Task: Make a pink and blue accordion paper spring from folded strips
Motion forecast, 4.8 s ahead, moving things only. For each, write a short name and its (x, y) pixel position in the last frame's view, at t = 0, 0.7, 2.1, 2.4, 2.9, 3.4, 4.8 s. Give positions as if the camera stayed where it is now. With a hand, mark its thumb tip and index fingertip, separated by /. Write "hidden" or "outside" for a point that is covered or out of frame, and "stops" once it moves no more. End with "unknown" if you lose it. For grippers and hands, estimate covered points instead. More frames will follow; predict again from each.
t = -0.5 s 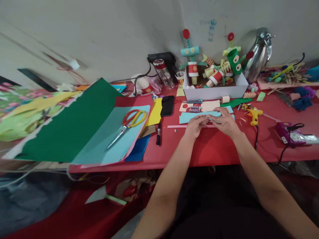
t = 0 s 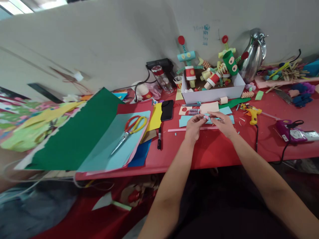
right hand: (210, 119)/(206, 114) (209, 119)/(207, 115) (206, 120)/(204, 117) (207, 120)/(204, 120) (206, 122)/(203, 122) (203, 128)/(201, 114) (207, 119)/(209, 120)

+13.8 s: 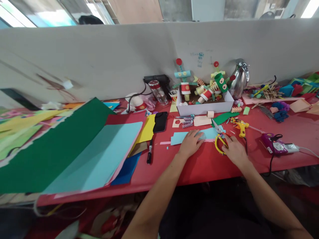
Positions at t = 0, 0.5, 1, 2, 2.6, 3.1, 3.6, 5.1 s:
thin pink paper strip: (166, 143) (166, 143) (166, 143) (165, 141) (182, 143) (184, 146) (187, 135) (188, 132)
long light blue paper piece: (202, 135) (200, 135) (193, 134) stops
left hand: (203, 140)/(203, 134) (204, 140)/(203, 133) (200, 140)/(201, 135) (168, 141)/(166, 135) (164, 150)/(169, 142) (163, 151)/(170, 148) (172, 138)/(174, 132) (142, 138)/(143, 134)

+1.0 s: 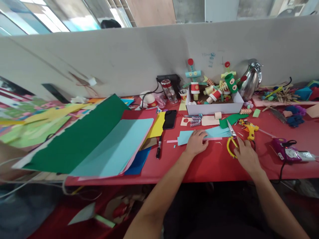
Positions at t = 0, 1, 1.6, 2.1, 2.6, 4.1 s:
thin pink paper strip: (173, 141) (173, 138) (189, 142) (191, 144) (194, 134) (195, 131)
left hand: (207, 139)/(208, 135) (176, 139)/(175, 133) (172, 147)/(177, 139) (172, 147)/(178, 145) (180, 135)/(182, 130) (153, 133)/(154, 130)

